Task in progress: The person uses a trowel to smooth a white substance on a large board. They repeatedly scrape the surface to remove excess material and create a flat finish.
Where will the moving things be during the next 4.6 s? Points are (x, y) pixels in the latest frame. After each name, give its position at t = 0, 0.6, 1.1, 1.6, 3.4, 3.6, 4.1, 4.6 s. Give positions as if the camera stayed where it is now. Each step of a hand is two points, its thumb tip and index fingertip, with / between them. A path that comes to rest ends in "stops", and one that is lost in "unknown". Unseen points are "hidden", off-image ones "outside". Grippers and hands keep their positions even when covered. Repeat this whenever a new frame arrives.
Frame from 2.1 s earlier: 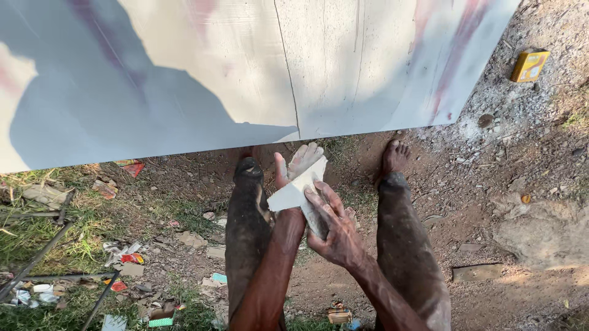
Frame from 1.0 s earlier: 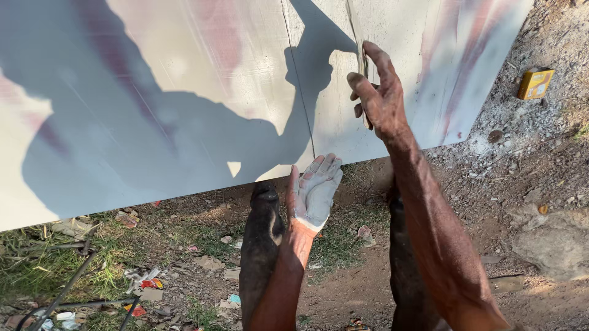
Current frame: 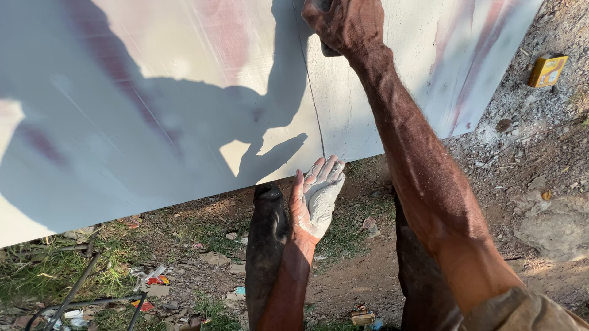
T-shaped putty trowel: (336, 124) (346, 199) (551, 214) (518, 209) hidden hidden (421, 126) (394, 175)
left hand: (294, 174)/(325, 160) (265, 224)/(290, 205) (415, 161)/(470, 157) (497, 175)/(555, 129) (380, 183)/(389, 173) (380, 182)/(388, 171) (367, 195)/(377, 181) (348, 189)/(358, 172)

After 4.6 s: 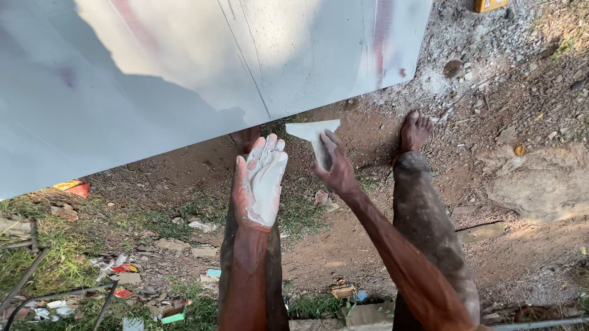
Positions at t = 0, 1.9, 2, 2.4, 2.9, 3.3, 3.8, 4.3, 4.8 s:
T-shaped putty trowel: (316, 138) hidden hidden (367, 64) (322, 141) (313, 183) (308, 20) outside outside
left hand: (238, 158)/(265, 138) (289, 136)/(307, 125) (290, 137)/(308, 125) (287, 154)/(302, 137) (257, 148)/(268, 136) (270, 144)/(301, 122) (245, 117)/(283, 101) (231, 115)/(275, 97) (236, 119)/(279, 104)

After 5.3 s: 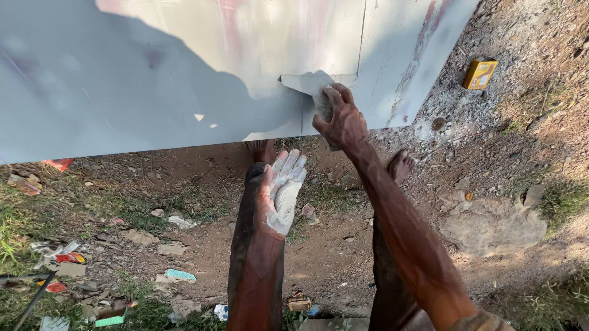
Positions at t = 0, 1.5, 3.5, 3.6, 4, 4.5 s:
T-shaped putty trowel: (320, 93) (554, 233) hidden (429, 31) (386, 108) (361, 157)
left hand: (264, 169)/(286, 153) (547, 194)/(543, 172) (356, 165)/(362, 154) (357, 165)/(362, 155) (356, 175)/(357, 163) (321, 152)/(319, 147)
right hand: (313, 116)/(324, 85) (562, 269)/(535, 215) unknown

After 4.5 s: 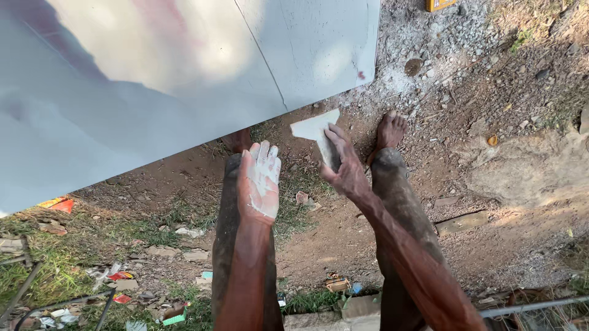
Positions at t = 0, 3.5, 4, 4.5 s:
T-shaped putty trowel: (318, 133) hidden outside outside
left hand: (244, 147)/(261, 136) (281, 135)/(298, 124) (285, 131)/(299, 117) (283, 138)/(299, 122)

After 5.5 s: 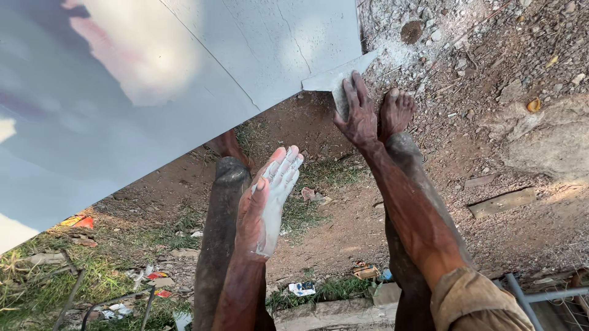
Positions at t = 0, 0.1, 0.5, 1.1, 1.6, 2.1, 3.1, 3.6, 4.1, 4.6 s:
T-shaped putty trowel: (339, 86) (339, 91) (286, 193) (351, 120) outside outside outside outside outside (281, 137)
left hand: (261, 183)/(281, 151) (256, 174)/(276, 146) (228, 140)/(280, 117) (191, 157)/(234, 115) (185, 136)/(244, 99) (180, 135)/(237, 102) (180, 136)/(238, 109) (174, 142)/(234, 112) (155, 155)/(213, 121) (153, 176)/(186, 141)
right hand: (332, 109)/(344, 70) (338, 114)/(345, 77) (313, 224)/(292, 185) (348, 165)/(334, 123) (257, 41)/outside outside outside unknown

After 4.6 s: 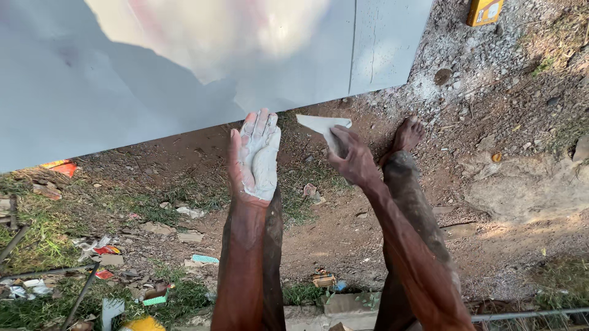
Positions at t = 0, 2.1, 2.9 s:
T-shaped putty trowel: (329, 131) hidden (427, 163)
left hand: (231, 131)/(255, 110) (266, 101)/(301, 92) (310, 127)/(341, 121)

